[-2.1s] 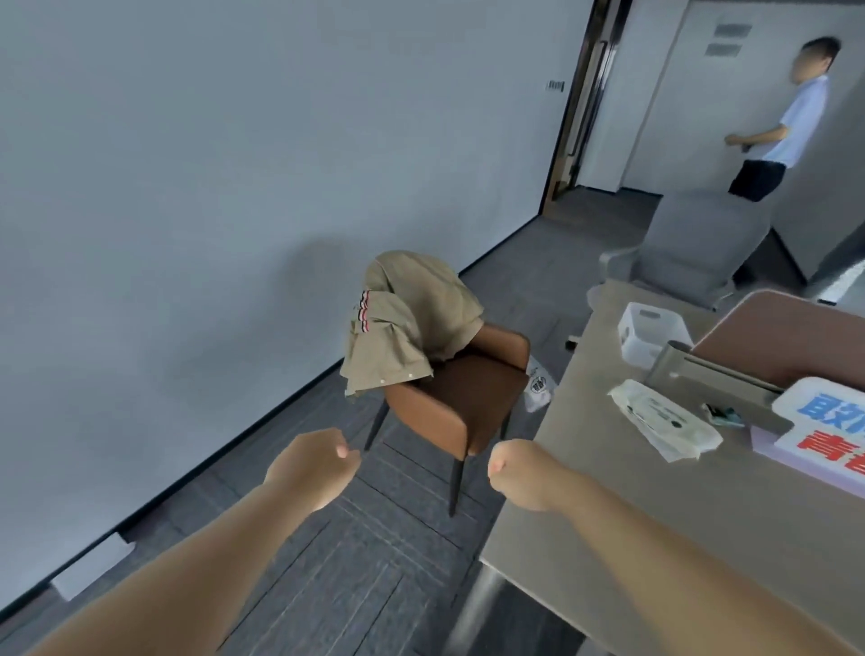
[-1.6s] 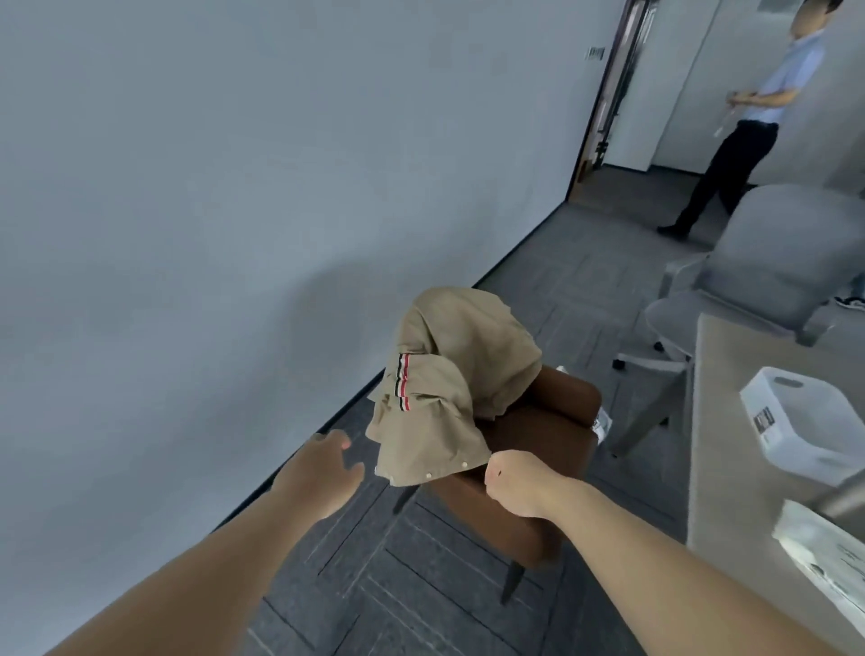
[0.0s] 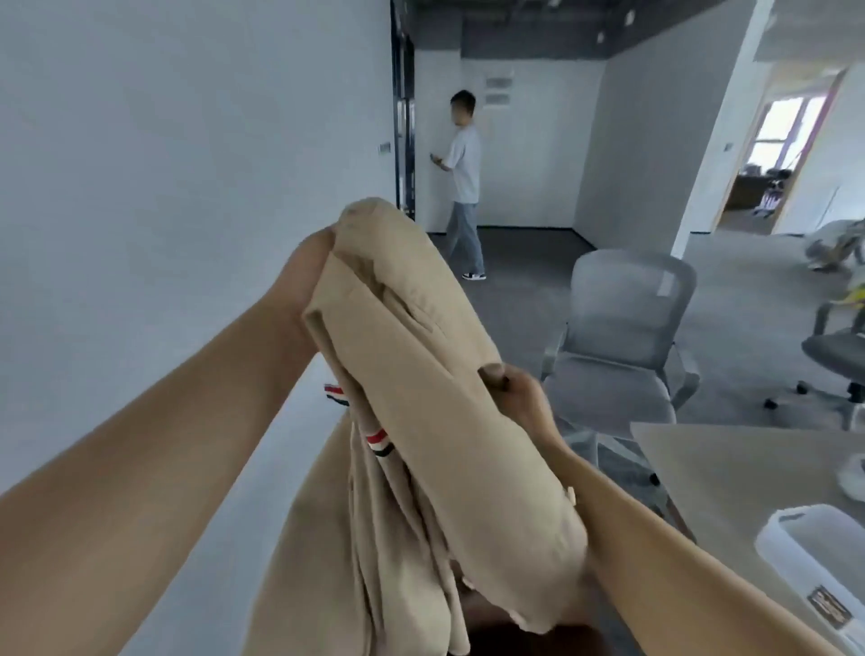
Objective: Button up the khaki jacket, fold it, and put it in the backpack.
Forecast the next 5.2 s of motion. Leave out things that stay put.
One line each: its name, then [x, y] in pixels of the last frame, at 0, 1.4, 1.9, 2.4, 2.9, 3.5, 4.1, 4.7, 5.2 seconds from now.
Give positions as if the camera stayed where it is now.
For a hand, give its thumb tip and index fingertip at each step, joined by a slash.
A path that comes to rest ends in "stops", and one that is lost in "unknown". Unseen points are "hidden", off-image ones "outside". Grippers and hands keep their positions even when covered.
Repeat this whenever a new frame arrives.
khaki jacket: [412, 460] hidden hidden hidden hidden outside outside outside outside

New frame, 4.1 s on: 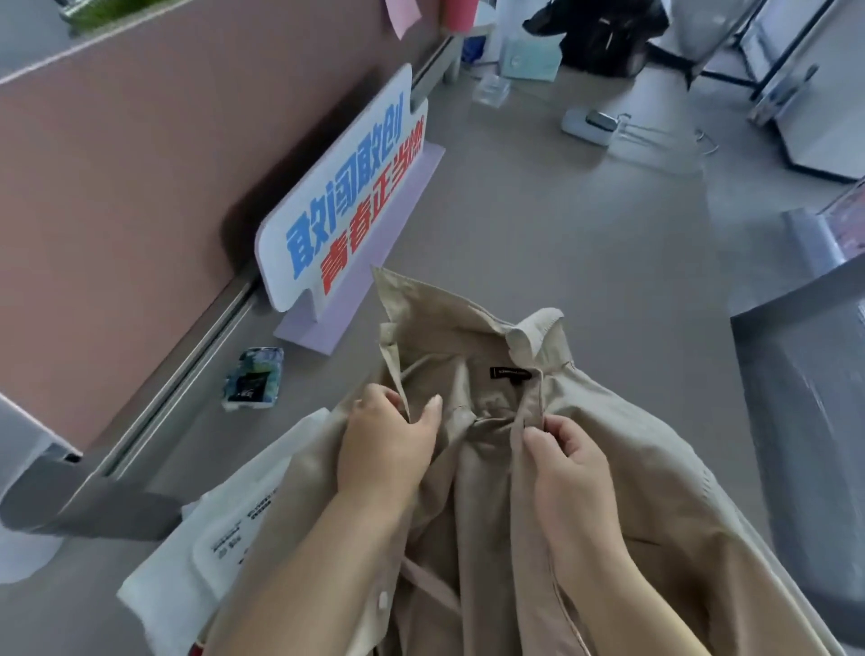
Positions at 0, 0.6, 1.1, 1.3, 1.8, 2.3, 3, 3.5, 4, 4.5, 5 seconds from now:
khaki jacket: [480, 555] [483, 509] [487, 501] [493, 493] [491, 507] [489, 496] [492, 500] [490, 504] [489, 507] stops
left hand: [429, 395]/[399, 408] [466, 405]/[484, 414] [507, 428]/[502, 419] [492, 418]/[483, 415] [504, 430]/[493, 423] [503, 427]/[498, 425] [492, 427]/[501, 425] [513, 434]/[511, 432] [479, 424]/[491, 440] [485, 424]/[487, 442] [484, 430]/[495, 443]
right hand: [525, 430]/[507, 432] [482, 405]/[465, 414] [505, 425]/[486, 423] [535, 417]/[527, 419] [486, 428]/[489, 426] [502, 432]/[500, 422] [492, 445]/[485, 434] [469, 440]/[480, 436] [479, 440]/[482, 448] [478, 444]/[473, 440] [472, 444]/[479, 452]

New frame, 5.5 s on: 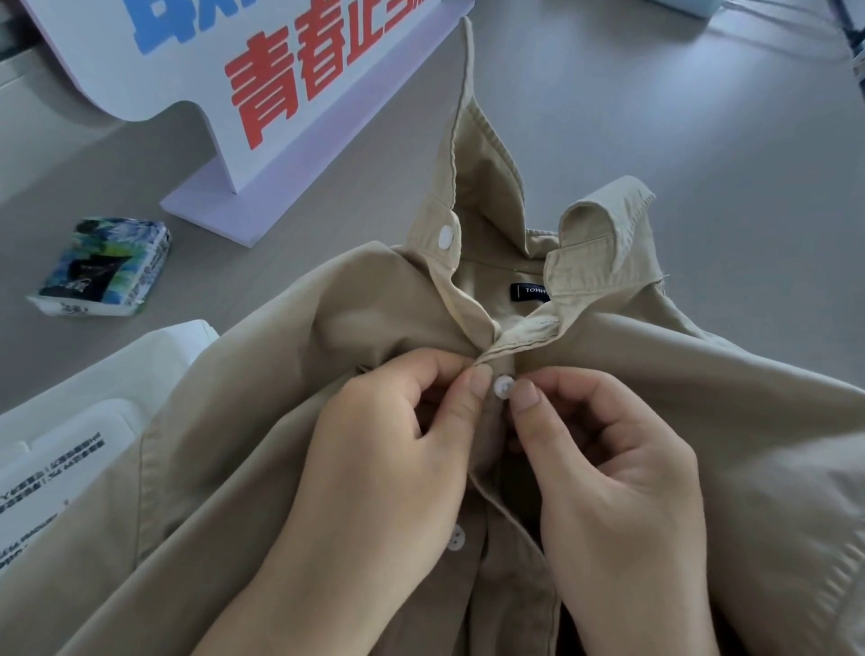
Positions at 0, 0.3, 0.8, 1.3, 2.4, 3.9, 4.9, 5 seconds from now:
khaki jacket: [497, 555] [489, 628] outside outside outside outside outside outside
left hand: [501, 360]/[518, 396] [476, 355]/[494, 382] [446, 547]/[408, 561] [401, 586]/[446, 601] outside/[545, 655] [493, 601]/[530, 625] [484, 583]/[532, 603] [533, 628]/[543, 609]
right hand: [508, 383]/[505, 397] [533, 375]/[513, 400] [535, 567]/[510, 599] outside/[551, 606] [547, 630]/outside [518, 626]/[513, 638] [518, 581]/[522, 601] [493, 608]/[491, 603]

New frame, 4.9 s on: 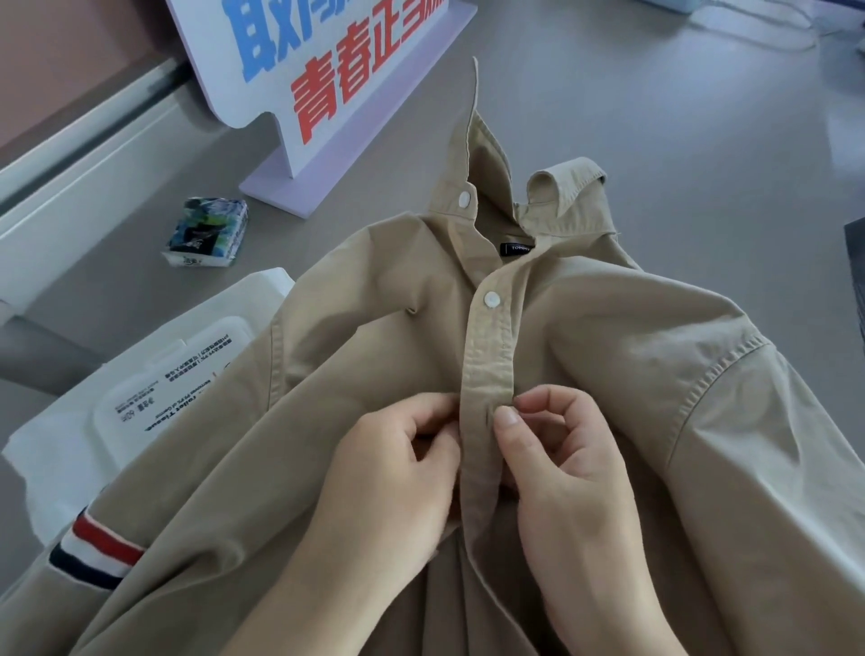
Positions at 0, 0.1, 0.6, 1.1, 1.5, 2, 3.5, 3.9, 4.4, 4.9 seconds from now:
khaki jacket: [480, 487] [485, 486] [495, 490] [494, 495] [486, 500] [499, 499] [487, 502] [478, 500] [486, 506] [448, 537]
left hand: [474, 407]/[502, 416] [501, 426]/[508, 419] [507, 417]/[493, 438] [507, 408]/[495, 422] [493, 421]/[482, 437] [497, 414]/[504, 424] [481, 413]/[509, 416] [460, 414]/[510, 419] [480, 415]/[523, 430] [416, 462]/[473, 443]
right hand: [492, 399]/[495, 412] [476, 407]/[476, 413] [513, 415]/[497, 431] [483, 414]/[477, 428] [475, 417]/[471, 428] [519, 424]/[472, 444] [474, 425]/[483, 434] [484, 431]/[470, 433] [481, 427]/[462, 432] [428, 547]/[466, 525]

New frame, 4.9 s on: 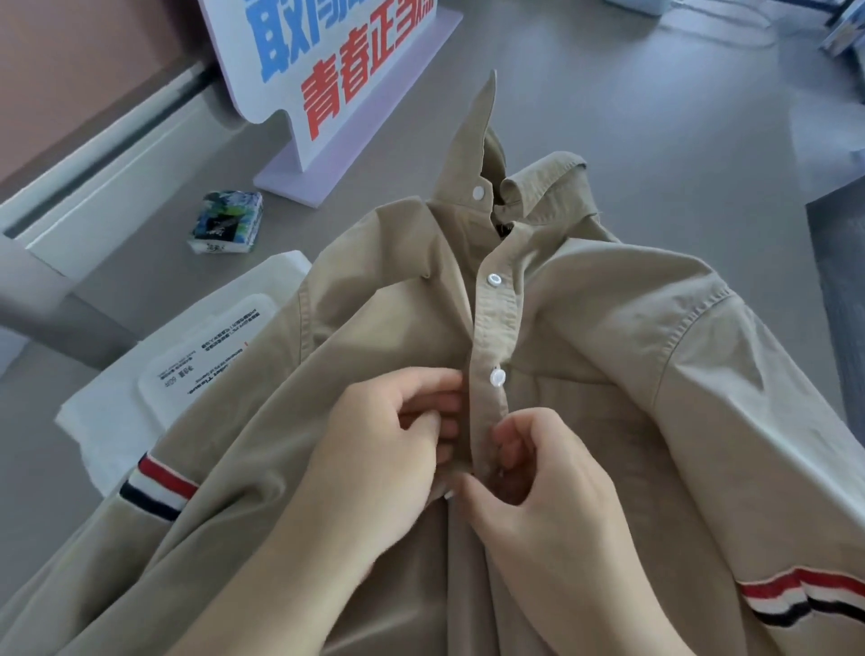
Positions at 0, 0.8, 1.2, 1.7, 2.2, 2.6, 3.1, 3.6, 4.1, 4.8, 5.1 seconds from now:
khaki jacket: [466, 467] [482, 564] [493, 598] [479, 610] [500, 606] [479, 570] [482, 576] [484, 594] [484, 579] [472, 564] [476, 571]
left hand: [434, 407]/[484, 383] [464, 495]/[448, 518] [519, 541]/[474, 564] [491, 557]/[513, 549] [517, 568]/[529, 568] [490, 545]/[543, 552] [475, 542]/[506, 587] [490, 540]/[540, 578] [487, 539]/[515, 572] [476, 563]/[497, 539] [475, 521]/[501, 537]
right hand: [448, 479]/[481, 457] [511, 506]/[502, 520] [494, 585]/[474, 574] [500, 551]/[456, 552] [540, 558]/[462, 556] [465, 556]/[472, 581] [479, 577]/[475, 587] [494, 554]/[474, 585] [492, 553]/[482, 573] [472, 538]/[472, 562] [527, 578]/[493, 602]

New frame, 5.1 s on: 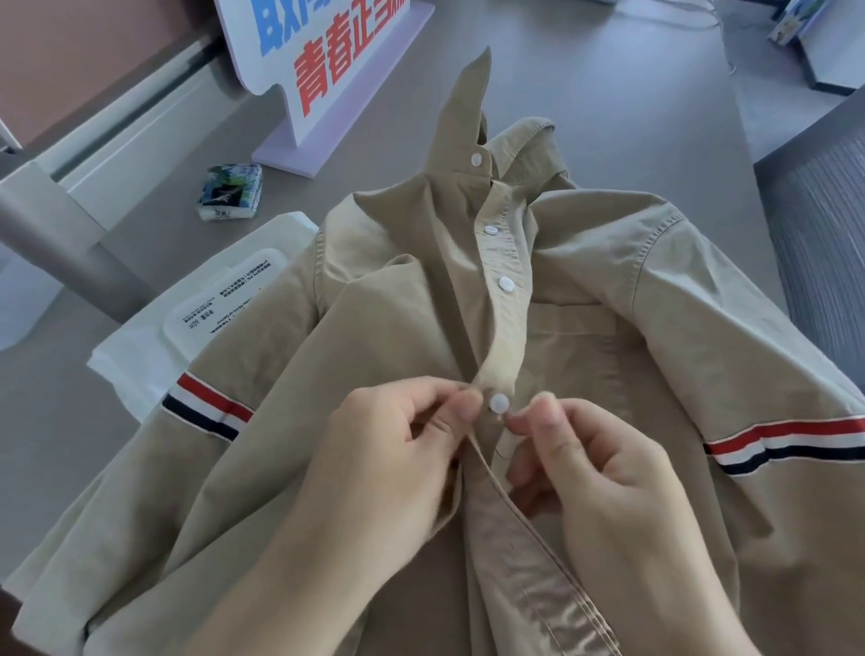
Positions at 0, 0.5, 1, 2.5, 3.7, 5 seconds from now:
khaki jacket: [484, 419] [482, 471] [552, 573] [555, 593] [544, 536] outside
left hand: [480, 384]/[503, 398] [430, 538]/[417, 540] [416, 557]/[471, 588] outside/[559, 651] [557, 619]/[564, 639] outside
right hand: [526, 403]/[500, 444] [514, 595]/[538, 627] [604, 647]/outside outside [533, 600]/outside outside

